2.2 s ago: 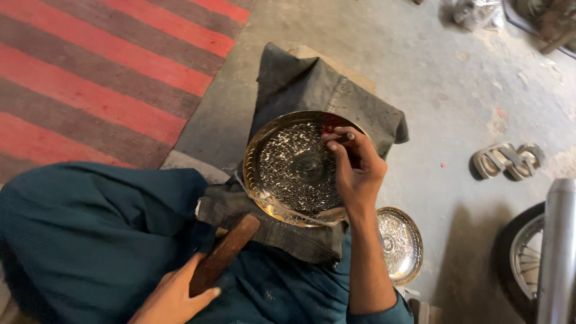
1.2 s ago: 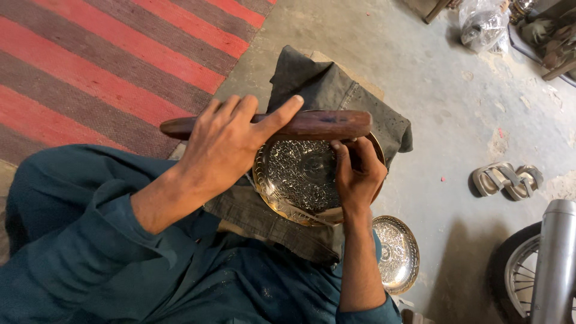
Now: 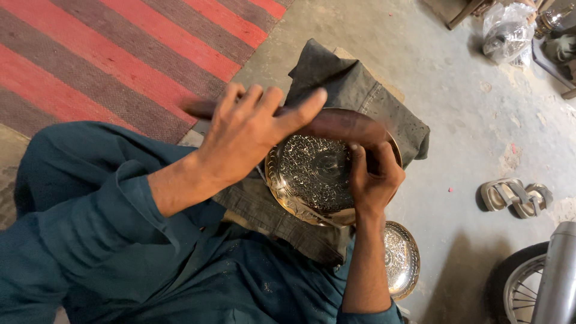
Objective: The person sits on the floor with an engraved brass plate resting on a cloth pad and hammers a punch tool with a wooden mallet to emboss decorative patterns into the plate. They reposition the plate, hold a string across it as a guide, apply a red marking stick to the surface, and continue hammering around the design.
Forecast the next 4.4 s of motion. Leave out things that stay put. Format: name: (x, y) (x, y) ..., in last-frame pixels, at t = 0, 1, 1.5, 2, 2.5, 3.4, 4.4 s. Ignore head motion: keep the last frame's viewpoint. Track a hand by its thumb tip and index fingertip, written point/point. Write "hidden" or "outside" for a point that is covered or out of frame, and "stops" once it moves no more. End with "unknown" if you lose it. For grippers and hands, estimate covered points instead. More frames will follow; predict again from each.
dark wooden mallet stick: (286, 121) (291, 116) (294, 111) (296, 112) (280, 105) (188, 270) (211, 252)
small metal punch with red end: hidden hidden hidden (372, 138) (379, 178) (388, 238) hidden
left hand: (284, 114)/(318, 94) (287, 111)/(316, 91) (285, 106)/(320, 87) (281, 119)/(318, 88) (285, 99)/(322, 80) (172, 281)/(186, 259) (248, 138)/(258, 131)
right hand: (355, 143)/(362, 140) (357, 141)/(362, 146) (359, 143)/(361, 138) (365, 141)/(373, 126) (355, 139)/(361, 131) (396, 227)/(394, 223) (401, 170)/(391, 184)

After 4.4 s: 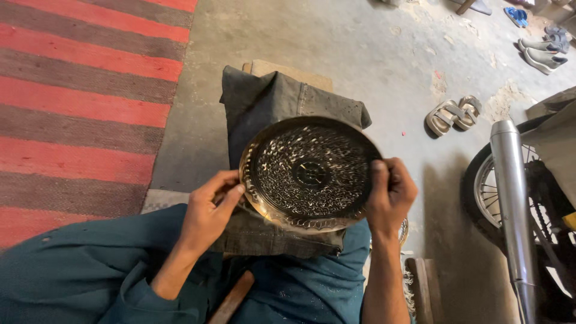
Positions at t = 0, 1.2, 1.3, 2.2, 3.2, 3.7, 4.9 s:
ornate engraved brass plate: (311, 174) (381, 212) (400, 210) (416, 229) hidden hidden hidden
ornate engraved brass plate: (402, 232) (418, 217) (425, 223) (449, 248) (392, 230) hidden hidden
left hand: (242, 187)/(246, 176) (352, 201)/(350, 182) (383, 202)/(378, 184) (416, 218)/(396, 196) (145, 294)/(145, 273) outside outside
right hand: (380, 161)/(376, 175) (410, 231)/(405, 239) (423, 236)/(418, 240) (447, 270)/(446, 275) (411, 219)/(398, 227) (333, 126)/(318, 136) (371, 126)/(361, 123)

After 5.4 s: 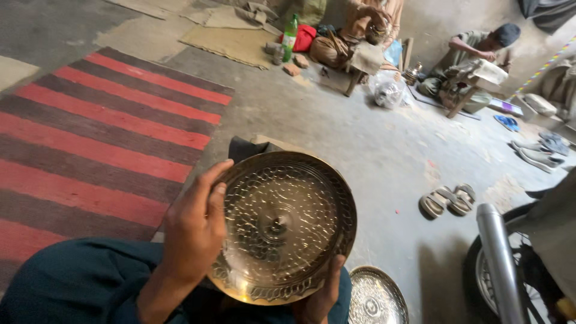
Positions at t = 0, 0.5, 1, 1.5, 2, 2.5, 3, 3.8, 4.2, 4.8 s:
small metal punch with red end: hidden hidden hidden hidden hidden hidden (356, 241) (330, 231) (323, 225) (323, 225)
brass plate with honeycomb pattern: (280, 227) (274, 240) (297, 234) (358, 231) (345, 209) (303, 209) (277, 220) stops
off-white string: (255, 242) (255, 242) (255, 242) (255, 242) (255, 242) (290, 266) (285, 238) (282, 208) (283, 197) (286, 195)
left hand: (221, 186)/(227, 158) (319, 290)/(338, 245) (343, 285)/(365, 241) (307, 267)/(319, 209) (256, 231)/(260, 222) (276, 267)/(278, 255) (261, 218)/(263, 207) (246, 198)/(250, 181) (254, 190)/(258, 180) (261, 184)/(263, 177)
right hand: (343, 257)/(320, 231) (358, 266)/(333, 233) (388, 266)/(355, 237) (449, 274)/(417, 229) (411, 239)/(390, 212) (358, 197)/(351, 213) (343, 220)/(342, 222) (323, 212)/(316, 221) (315, 209)/(314, 212) (315, 207)/(312, 215)

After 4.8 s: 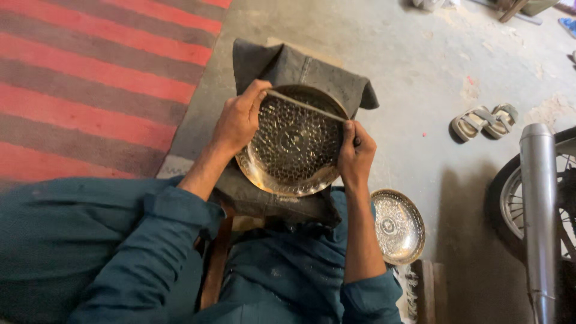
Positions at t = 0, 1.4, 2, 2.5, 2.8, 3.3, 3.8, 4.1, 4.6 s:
dark wooden mallet stick: (216, 261) (229, 234) (190, 196) (139, 144) (153, 151) (189, 138) (201, 129) (214, 124) (192, 132)
small metal punch with red end: (356, 141) (336, 151) (315, 139) (281, 150) (277, 147) (275, 149) (276, 147) (279, 147) (280, 151)
left hand: (275, 81)/(278, 70) (217, 267)/(218, 230) (202, 247)/(188, 219) (175, 198)/(170, 174) (181, 205)/(176, 182) (186, 182)/(185, 134) (193, 165)/(216, 112) (203, 155)/(227, 107) (194, 142)/(230, 114)
right hand: (348, 117)/(341, 130) (337, 148)/(333, 141) (310, 145)/(311, 134) (273, 154)/(278, 143) (270, 153)/(273, 140) (271, 156)/(273, 143) (272, 156)/(275, 139) stops

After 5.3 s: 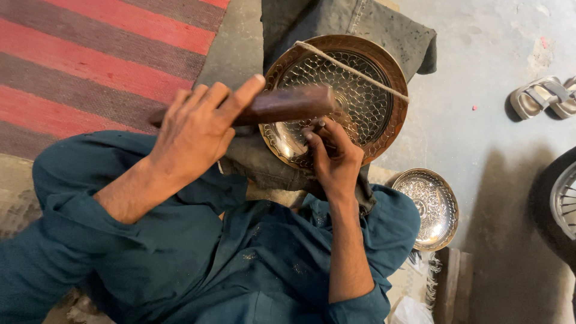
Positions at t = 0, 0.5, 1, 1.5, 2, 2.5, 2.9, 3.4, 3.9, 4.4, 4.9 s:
dark wooden mallet stick: (243, 109) (233, 110) (229, 109) (237, 109) (251, 99) (241, 126) (230, 111) (239, 106) (257, 103) (245, 100) (237, 101)
small metal punch with red end: (317, 126) (315, 130) (313, 132) (320, 126) (317, 128) (321, 134) (321, 133) (323, 133) (324, 130) (323, 133) (324, 136)
left hand: (229, 119)/(260, 82) (227, 112)/(259, 82) (228, 107)/(262, 80) (228, 119)/(261, 79) (234, 103)/(268, 73) (225, 152)/(248, 97) (220, 124)/(256, 77) (235, 110)/(277, 74) (241, 104)/(282, 77) (238, 102)/(280, 75) (236, 106)/(276, 75)

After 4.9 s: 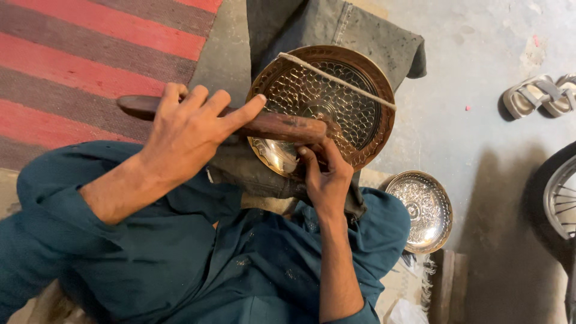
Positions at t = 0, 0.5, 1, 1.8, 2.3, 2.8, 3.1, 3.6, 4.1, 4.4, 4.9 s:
dark wooden mallet stick: (223, 119) (227, 117) (244, 115) (240, 179) (234, 169) (242, 158) (236, 162) (229, 165) (238, 156) (232, 160) (240, 155)
small metal punch with red end: (312, 148) (314, 147) (313, 139) (306, 135) stops
left hand: (222, 122)/(260, 93) (226, 123)/(261, 87) (225, 130)/(259, 87) (239, 211)/(230, 159) (232, 190)/(229, 143) (236, 177)/(242, 131) (231, 173)/(241, 132) (228, 171)/(240, 132) (234, 174)/(236, 131) (228, 169)/(238, 130) (233, 173)/(232, 124)

